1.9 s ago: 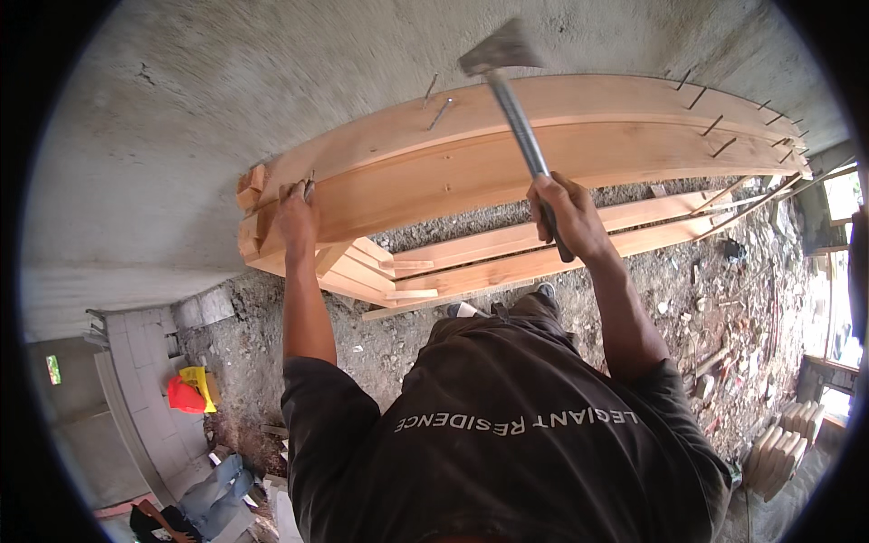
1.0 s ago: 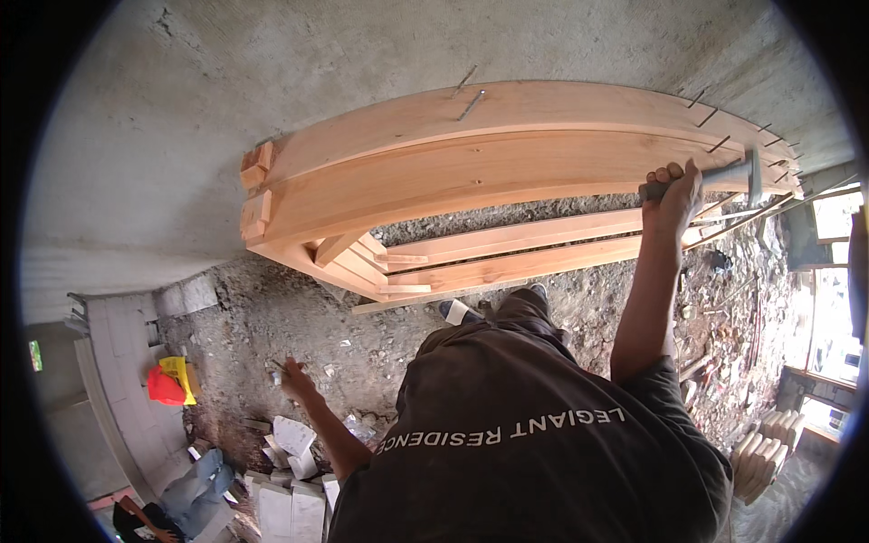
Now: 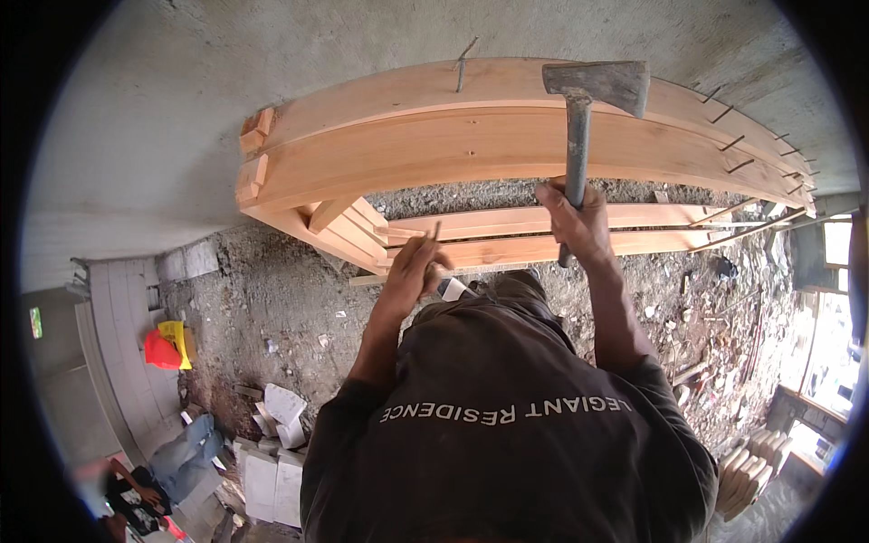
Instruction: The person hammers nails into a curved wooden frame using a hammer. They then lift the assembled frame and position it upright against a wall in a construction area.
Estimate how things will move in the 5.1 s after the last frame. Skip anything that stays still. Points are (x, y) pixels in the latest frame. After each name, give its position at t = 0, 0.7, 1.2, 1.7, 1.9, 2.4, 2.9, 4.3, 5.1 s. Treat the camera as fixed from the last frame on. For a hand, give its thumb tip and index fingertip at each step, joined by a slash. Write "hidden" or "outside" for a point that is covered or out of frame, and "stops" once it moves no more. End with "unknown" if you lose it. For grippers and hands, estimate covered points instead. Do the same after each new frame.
hatchet with metal handle: (578, 140) (566, 116) (579, 87) (602, 119) (597, 126) (583, 138) (608, 119) (712, 107) (563, 140)
long steel nail: (436, 232) (529, 203) (537, 146) (467, 104) (466, 113) (467, 106) (487, 94) (492, 105) (492, 105)
long steel nail: hidden (466, 194) (441, 128) (419, 73) (428, 72) (440, 71) hidden hidden hidden
left hand: (427, 242)/(439, 255) (493, 187)/(481, 187) (520, 151)/(515, 143) (440, 89)/(441, 95) (446, 89)/(442, 95) (457, 91)/(447, 96) (478, 102)/(469, 94) (411, 100)/(398, 92) (290, 184)/(305, 201)
right hand: (540, 193)/(545, 201) (545, 169)/(541, 173) (555, 136)/(547, 139) (575, 152)/(569, 152) (573, 158)/(569, 158) (565, 169)/(563, 164) (609, 154)/(590, 158) (708, 121)/(676, 126) (591, 168)/(591, 177)

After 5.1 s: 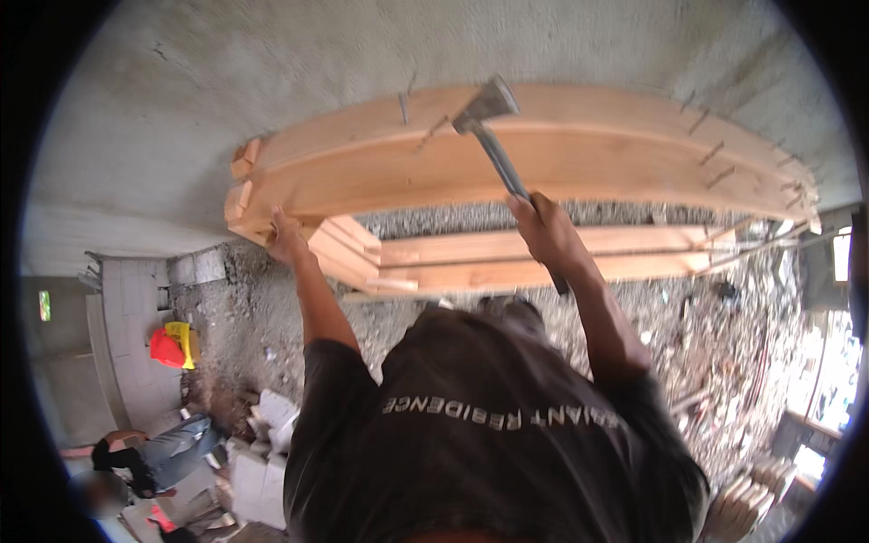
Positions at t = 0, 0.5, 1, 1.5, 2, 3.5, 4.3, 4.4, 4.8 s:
hatchet with metal handle: (500, 163) (512, 150) (530, 134) (503, 166) (556, 189) (529, 145) (568, 122) (684, 103) (594, 102)
long steel nail: hidden hidden hidden hidden (394, 162) (416, 160) (421, 155) (419, 165) (419, 165)
left hand: (273, 204)/(287, 219) (281, 203)/(291, 219) (280, 204)/(289, 222) (270, 216)/(280, 223) (385, 136)/(386, 138) (423, 148)/(416, 152) (406, 155)/(396, 150) (344, 154)/(342, 148) (282, 228)/(287, 226)
right hand: (525, 189)/(534, 198) (534, 172)/(535, 188) (544, 171)/(543, 190) (521, 214)/(531, 230) (559, 224)/(552, 243) (530, 206)/(527, 216) (575, 175)/(562, 190) (604, 154)/(580, 164) (601, 153)/(586, 172)

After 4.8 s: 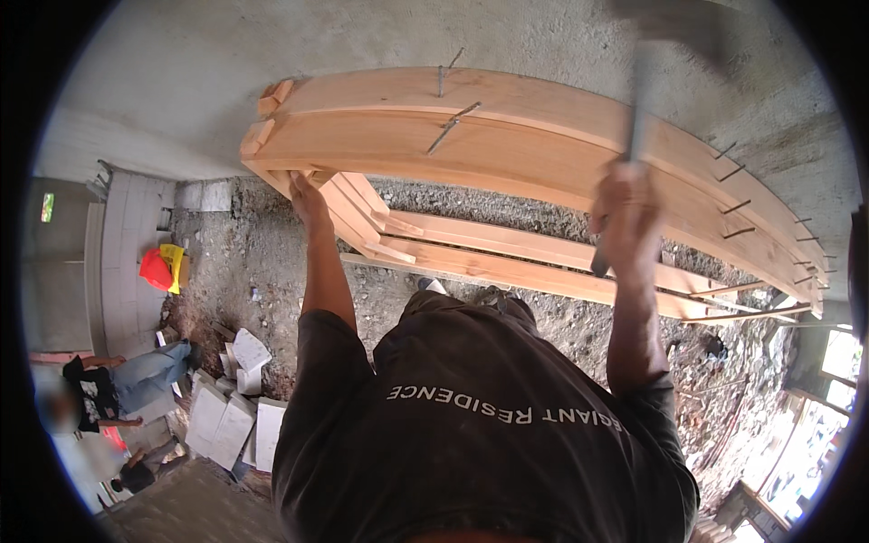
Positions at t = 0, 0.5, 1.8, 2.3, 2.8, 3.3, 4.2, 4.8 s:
hatchet with metal handle: (637, 122) (737, 127) (489, 157) (540, 166) (538, 177) (531, 178) (508, 190) (611, 141)
right hand: (631, 174)/(611, 189) (677, 164)/(643, 175) (523, 207)/(539, 217) (556, 211)/(559, 228) (561, 217)/(560, 234) (556, 219)/(554, 233) (536, 220)/(541, 241) (588, 174)/(571, 176)

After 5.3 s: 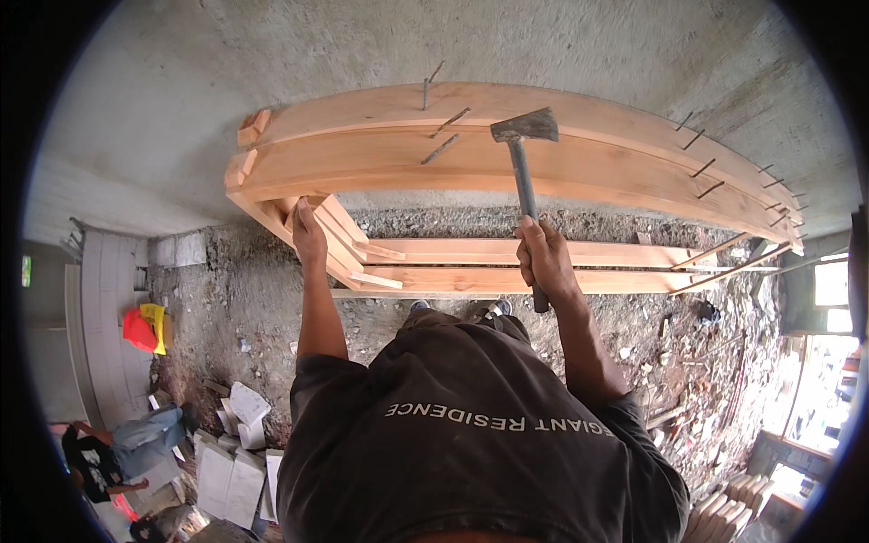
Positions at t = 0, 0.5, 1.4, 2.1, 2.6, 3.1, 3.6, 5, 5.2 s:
hatchet with metal handle: (523, 183) (661, 253) (584, 218) (666, 214) (652, 203) (511, 178) (522, 139) (545, 209) (546, 215)
left hand: (303, 202)/(303, 196) (327, 211)/(300, 195) (330, 221)/(299, 201) stops
right hand: (532, 219)/(523, 238) (644, 249)/(626, 246) (556, 241)/(541, 255) (628, 203)/(609, 213) (615, 205)/(602, 217) (480, 226)/(482, 229) (533, 176)/(537, 182) (532, 234)/(510, 250) (507, 230)/(486, 244)

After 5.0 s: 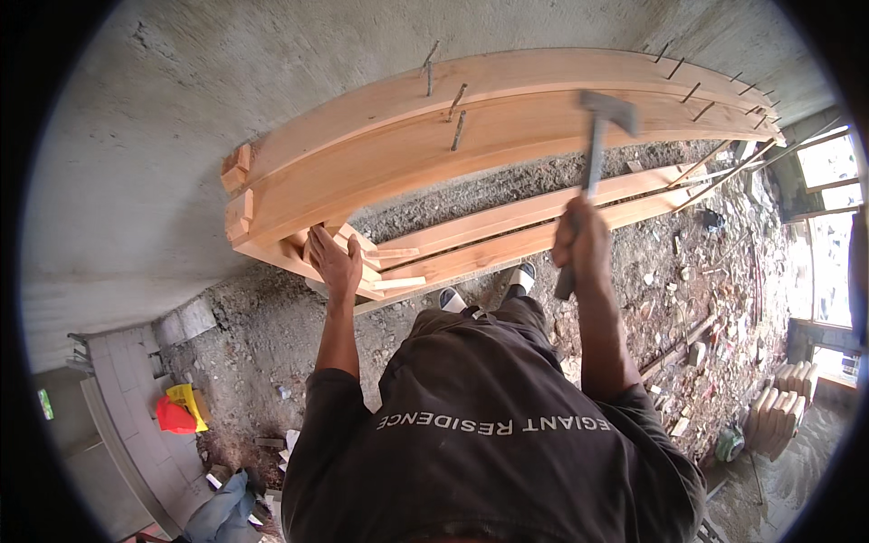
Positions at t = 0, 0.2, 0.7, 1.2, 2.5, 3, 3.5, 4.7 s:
hatchet with metal handle: (593, 167) (600, 173) (603, 236) (626, 312) hidden hidden hidden (728, 319)
left hand: (354, 237)/(313, 222) (354, 234)/(314, 219) (357, 247)/(320, 240) (602, 233)/(591, 237) unknown
right hand: (588, 194)/(570, 214) (567, 195)/(547, 214) (565, 273)/(570, 285) (605, 328)/(605, 340) (609, 355)/(597, 357) (631, 325)/(615, 332) (644, 356)/(630, 360) (713, 331)/(709, 336)

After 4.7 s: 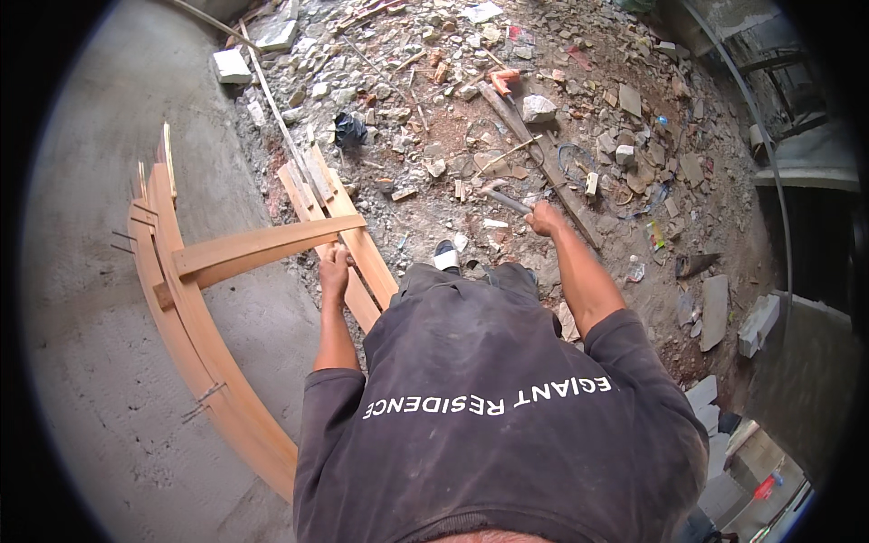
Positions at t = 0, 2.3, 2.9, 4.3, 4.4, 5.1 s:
hatchet with metal handle: (508, 202) (517, 185) stops
left hand: (344, 247)/(348, 252) (484, 360)/(570, 204) (574, 458)/(580, 427) (803, 476)/(793, 454) (790, 484)/(780, 456) (770, 466)/(762, 451)

